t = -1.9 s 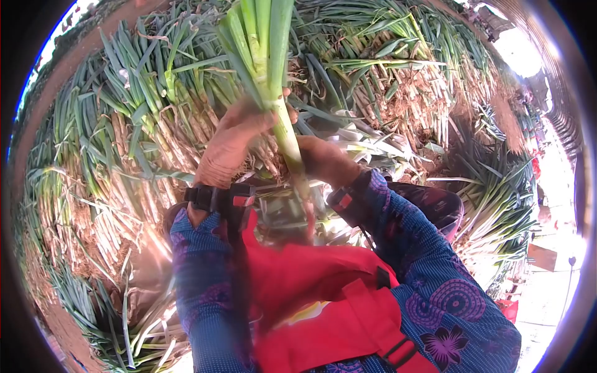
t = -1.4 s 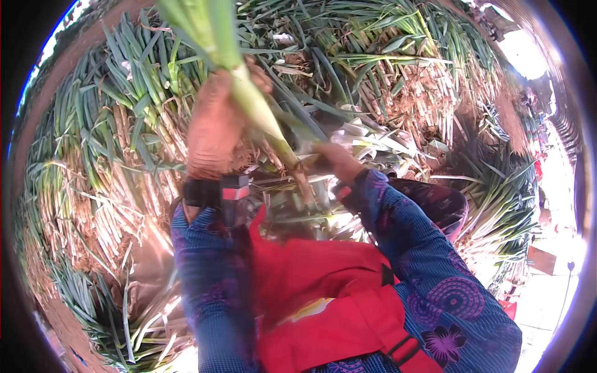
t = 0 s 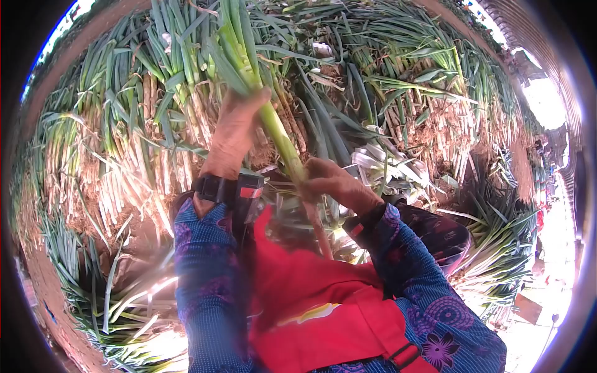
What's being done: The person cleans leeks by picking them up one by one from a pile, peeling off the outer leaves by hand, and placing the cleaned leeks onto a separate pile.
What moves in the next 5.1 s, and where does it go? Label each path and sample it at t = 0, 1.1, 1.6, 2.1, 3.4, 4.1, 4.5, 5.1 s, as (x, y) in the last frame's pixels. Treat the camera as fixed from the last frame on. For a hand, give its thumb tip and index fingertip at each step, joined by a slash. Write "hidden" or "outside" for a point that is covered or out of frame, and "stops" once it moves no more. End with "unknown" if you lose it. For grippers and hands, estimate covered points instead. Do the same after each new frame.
long leek with white stalk: (270, 117) (229, 121) (235, 120) (221, 122) (225, 114) (217, 127) stops
left hand: (265, 87)/(258, 74) (156, 95)/(153, 98) (153, 94)/(159, 101) (148, 97)/(150, 105) (183, 80)/(188, 83) (178, 93)/(170, 113) (177, 92)/(180, 102) (177, 94)/(183, 103)
right hand: (307, 186)/(305, 180) (440, 173)/(439, 173) (363, 180)/(352, 165) (387, 179)/(390, 172) (324, 187)/(319, 169) (318, 175)/(318, 164) (312, 176)/(317, 164) (301, 166)/(306, 160)

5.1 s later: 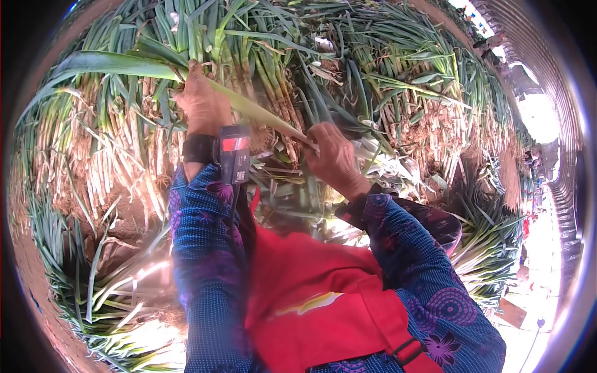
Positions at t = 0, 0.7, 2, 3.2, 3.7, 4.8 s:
long leek with white stalk: (229, 96) (223, 98) (217, 105) (247, 122) (245, 126) (188, 119)
left hand: (191, 62)/(195, 72) (178, 65)/(173, 84) (160, 64)/(167, 69) (174, 60)/(184, 70) (181, 60)/(188, 71) (228, 121)/(207, 114)
right hand: (308, 144)/(315, 138) (306, 162)/(303, 159) (304, 166)/(304, 162) (322, 193)/(314, 186) (331, 195)/(323, 193) (293, 213)/(269, 213)

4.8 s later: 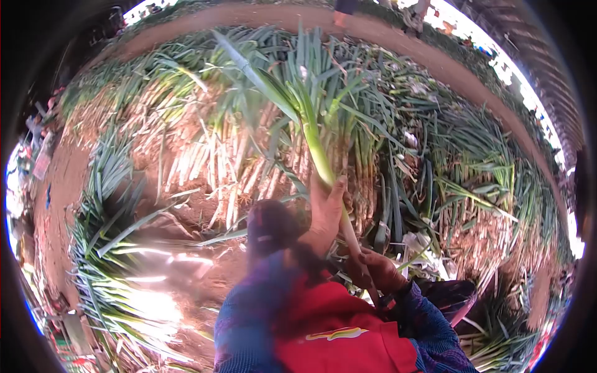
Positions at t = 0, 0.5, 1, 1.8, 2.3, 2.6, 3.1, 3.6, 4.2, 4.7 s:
long leek with white stalk: (323, 166) (275, 181) (297, 190) (132, 202) (96, 296) (108, 297) hidden hidden hidden hidden
leek with brown outer skin: hidden hidden hidden hidden hidden hidden (368, 167) (368, 167) (380, 155) (403, 175)
left hand: (343, 179)/(328, 168) (237, 139)/(240, 146) (233, 166)/(233, 162) (108, 171)/(116, 164) (78, 277)/(73, 280) (188, 236)/(180, 225) (329, 127)/(329, 122) (355, 139)/(354, 137) (364, 145)/(365, 144) (377, 158)/(376, 159)
right hand: (362, 253)/(342, 251) (339, 266)/(323, 263) (357, 258)/(340, 261) (273, 289)/(268, 285) (301, 264)/(298, 269) (342, 242)/(334, 244) (374, 236)/(369, 239) (373, 205)/(374, 206) (387, 192)/(386, 188) (426, 233)/(423, 235)

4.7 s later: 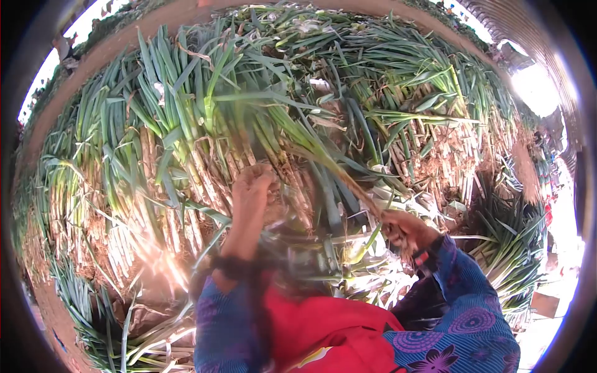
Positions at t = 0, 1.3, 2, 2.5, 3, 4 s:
leek with brown outer skin: (322, 157) (435, 213) (312, 216) (342, 217) (330, 194) (293, 207)
left hand: (270, 171)/(271, 169) (437, 200)/(431, 187) (283, 214)/(284, 208) (311, 212)/(311, 219) (317, 159)/(314, 155) (287, 184)/(280, 170)
right hand: (384, 215)/(380, 217) (456, 310)/(431, 296) (372, 265)/(363, 270) (398, 276)/(383, 271) (384, 272)/(372, 260) (319, 246)/(311, 238)

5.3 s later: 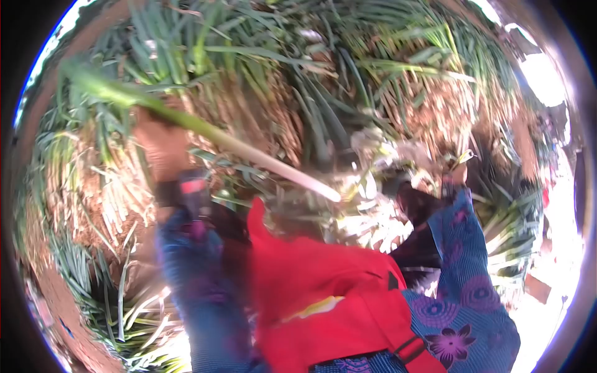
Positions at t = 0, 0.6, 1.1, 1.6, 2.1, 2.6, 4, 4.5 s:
leek with brown outer skin: (191, 124) (288, 98) (297, 120) (318, 126) (310, 131) (294, 123) (261, 124) (286, 130)
left hand: (144, 102)/(158, 92) (268, 87)/(268, 76) (289, 103)/(284, 93) (296, 102)/(295, 95) (300, 91)/(300, 89) (289, 90)/(301, 87) (242, 91)/(258, 90) (281, 107)/(281, 100)
right hand: (446, 150)/(443, 150) (297, 99)/(292, 88) (308, 118)/(297, 110) (317, 123)/(308, 130) (296, 132)/(306, 123) (305, 132)/(298, 124) (410, 166)/(412, 165) (309, 164)/(305, 151)

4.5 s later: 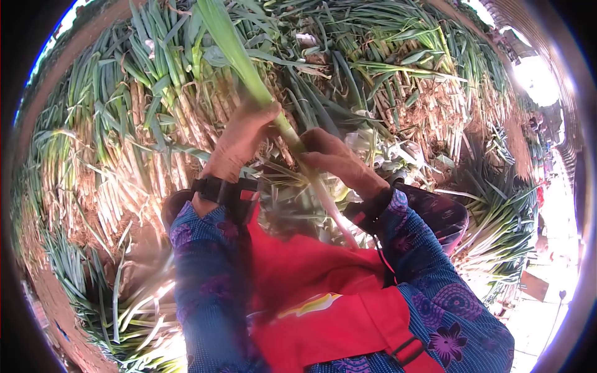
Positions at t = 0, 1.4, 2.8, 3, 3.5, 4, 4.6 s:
leek with brown outer skin: (282, 124) (278, 128) (261, 130) (249, 123) (243, 121) (260, 115) (248, 114)
left hand: (278, 102)/(277, 96) (275, 104)/(271, 94) (248, 93)/(238, 96) (226, 84)/(216, 88) (223, 86)/(214, 88) (255, 94)/(249, 95) (223, 83)/(215, 82)
right hand: (304, 156)/(300, 145) (301, 161)/(296, 154) (297, 158)/(302, 151) (327, 144)/(325, 139) (359, 178)/(358, 170) (280, 136)/(280, 125) (311, 203)/(307, 200)

